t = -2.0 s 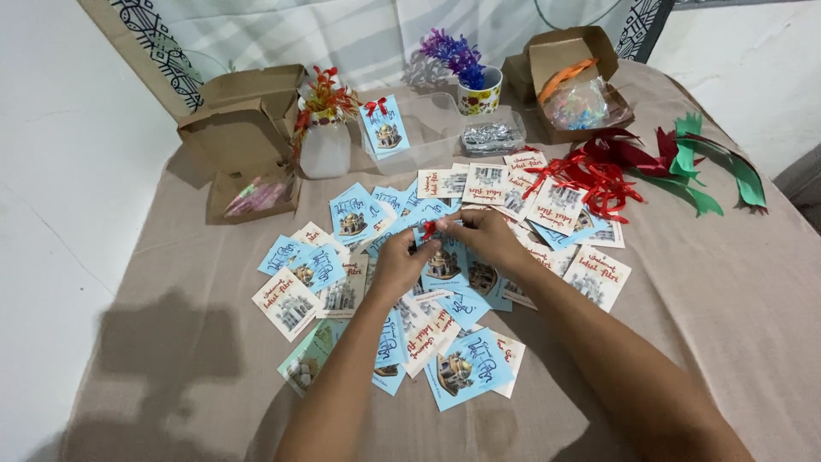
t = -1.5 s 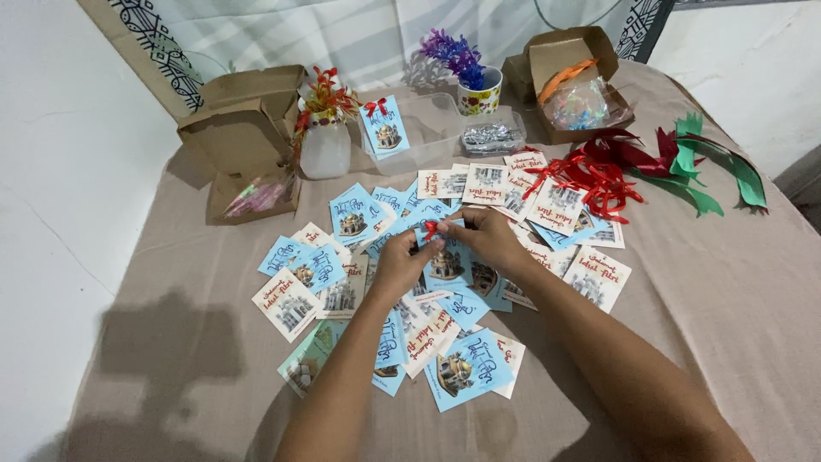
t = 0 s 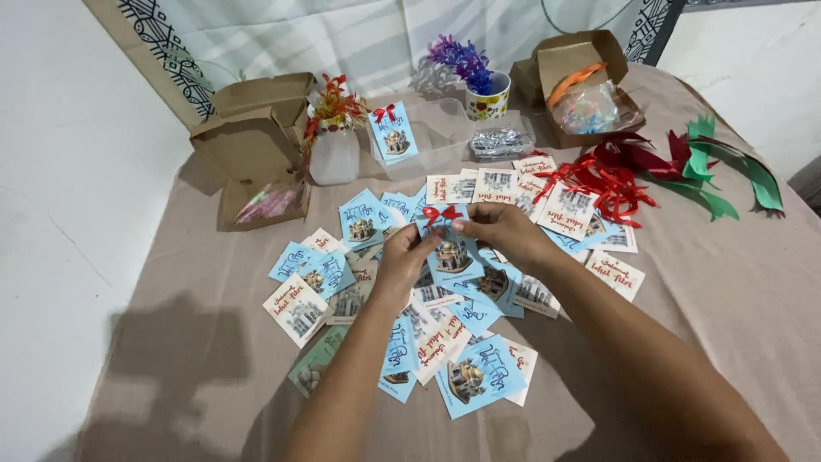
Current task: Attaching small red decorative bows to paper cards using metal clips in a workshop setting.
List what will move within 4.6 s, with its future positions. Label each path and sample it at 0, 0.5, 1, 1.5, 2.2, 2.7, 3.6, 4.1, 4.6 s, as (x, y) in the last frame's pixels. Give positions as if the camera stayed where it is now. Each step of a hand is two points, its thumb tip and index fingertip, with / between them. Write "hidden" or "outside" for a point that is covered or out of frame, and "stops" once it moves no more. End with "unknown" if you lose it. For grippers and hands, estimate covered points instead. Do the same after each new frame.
blue greeting card with red bow: (450, 244) (449, 242) (434, 225) (437, 113) (426, 112) (429, 119) stops
left hand: (440, 232)/(440, 239) (446, 229)/(447, 235) (436, 213)/(422, 209) (444, 231)/(443, 231) stops
right hand: (457, 224)/(457, 226) (443, 211)/(441, 217) (447, 212)/(450, 222) (464, 104)/(467, 107) (448, 97)/(445, 91) (448, 107)/(451, 104) (449, 102)/(452, 101) (455, 105)/(455, 102) (489, 152)/(484, 142)

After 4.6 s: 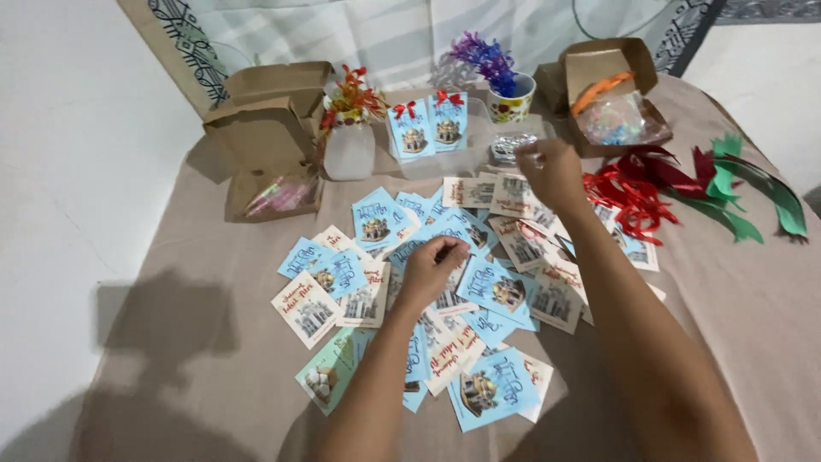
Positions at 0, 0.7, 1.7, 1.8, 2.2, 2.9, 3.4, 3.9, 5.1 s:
cream greeting card with red lettering: (512, 195) hidden (465, 234) (465, 237) (475, 271) (475, 282) (473, 282) (470, 279) (469, 286)
short red ribbon: hidden hidden hidden hidden hidden hidden hidden (566, 209) (488, 221)
left hand: (466, 249)/(467, 249) (461, 246)/(464, 248) (453, 240)/(441, 220) (457, 245)/(447, 225) (464, 248)/(465, 242) (466, 250)/(468, 244) (463, 251)/(466, 247) (459, 254)/(460, 239) (475, 247)/(466, 232)
right hand: (517, 162)/(512, 151) (505, 197)/(506, 192) (503, 237)/(497, 221) (499, 237)/(496, 227) (490, 243)/(484, 238) (476, 253)/(473, 246) (477, 251)/(472, 248) (569, 196)/(566, 187) (497, 217)/(487, 215)

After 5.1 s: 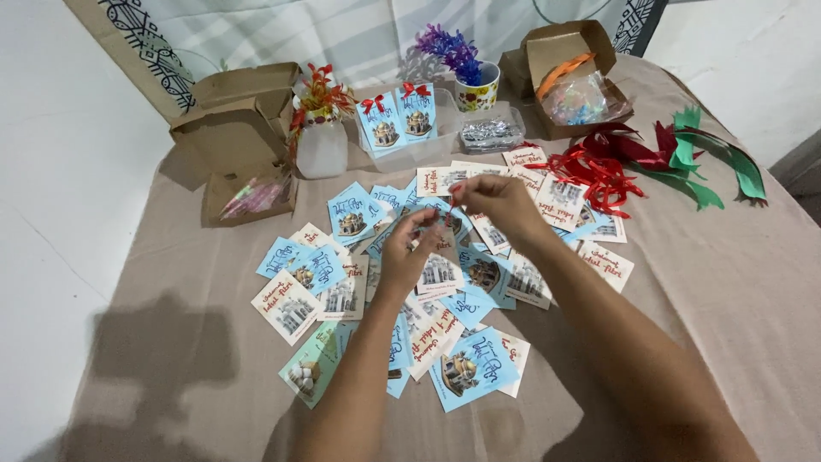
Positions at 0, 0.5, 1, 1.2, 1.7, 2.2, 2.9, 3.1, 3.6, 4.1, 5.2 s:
short red ribbon: (453, 200) (444, 224) (444, 216) (442, 215) (428, 214) (430, 216) (436, 226) (432, 218) (436, 220) (434, 208) (432, 214)
left hand: (441, 226)/(434, 213) (450, 237)/(448, 231) (433, 231)/(436, 227) (429, 230)/(429, 227) (423, 223)/(428, 222) (425, 223)/(431, 226) (437, 234)/(437, 228) (428, 224)/(426, 218) (426, 223)/(428, 218) (413, 219)/(419, 213) (431, 225)/(435, 223)
right hand: (461, 195)/(452, 195) (448, 215)/(445, 207) (456, 211)/(452, 206) (457, 209)/(458, 200) (438, 230)/(429, 223) (439, 232)/(432, 227) (446, 215)/(439, 206) (456, 206)/(445, 203) (448, 212)/(444, 225) (459, 203)/(454, 205) (443, 223)/(437, 222)

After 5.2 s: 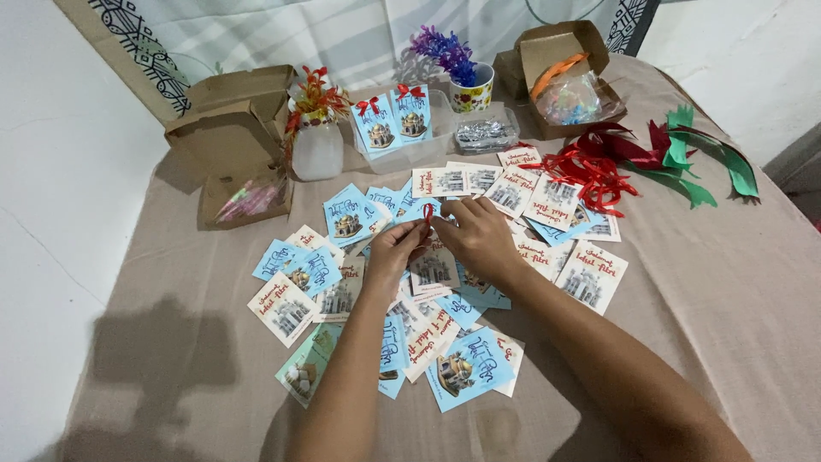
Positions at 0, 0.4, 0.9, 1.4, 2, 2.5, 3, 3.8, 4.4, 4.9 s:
short red ribbon: (427, 214) (427, 212) (418, 213) (427, 213) (428, 219) (432, 222) (436, 222) (440, 226) (429, 219) (437, 221)

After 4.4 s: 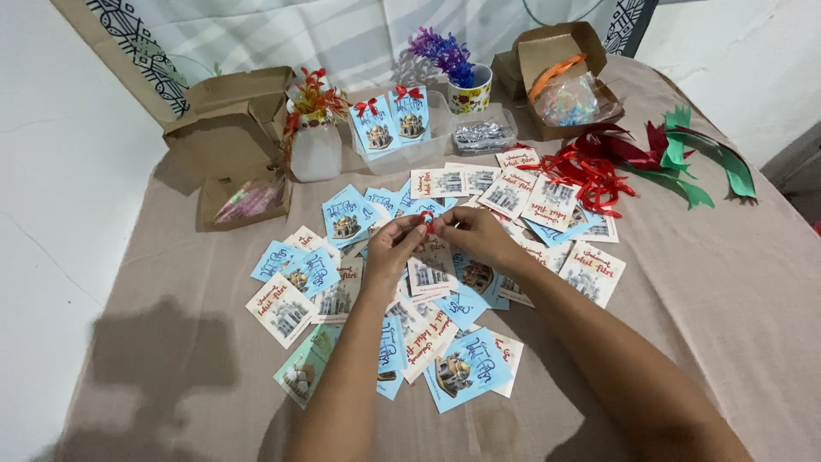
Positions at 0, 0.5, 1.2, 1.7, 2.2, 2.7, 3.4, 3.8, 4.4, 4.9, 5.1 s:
right hand: (437, 231)/(436, 233) (437, 232)/(436, 235) (434, 234)/(436, 236) (435, 235)/(434, 236) (436, 227)/(432, 218) (434, 227)/(431, 222) (437, 232)/(432, 229) (439, 235)/(431, 230) (442, 217)/(436, 203) (435, 228)/(433, 228) (436, 230)/(433, 228)

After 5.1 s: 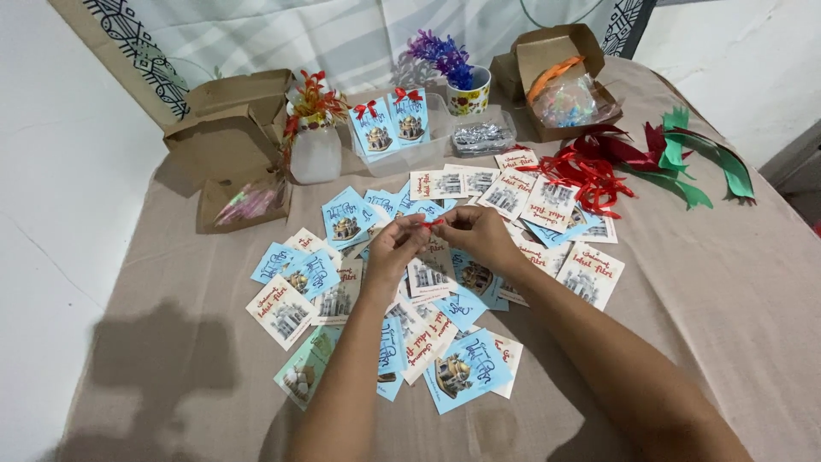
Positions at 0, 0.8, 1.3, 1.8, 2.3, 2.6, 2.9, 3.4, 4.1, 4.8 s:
left hand: (426, 229)/(425, 218) (426, 226)/(429, 227) (427, 232)/(432, 233) (432, 232)/(437, 238) (431, 233)/(436, 235) stops

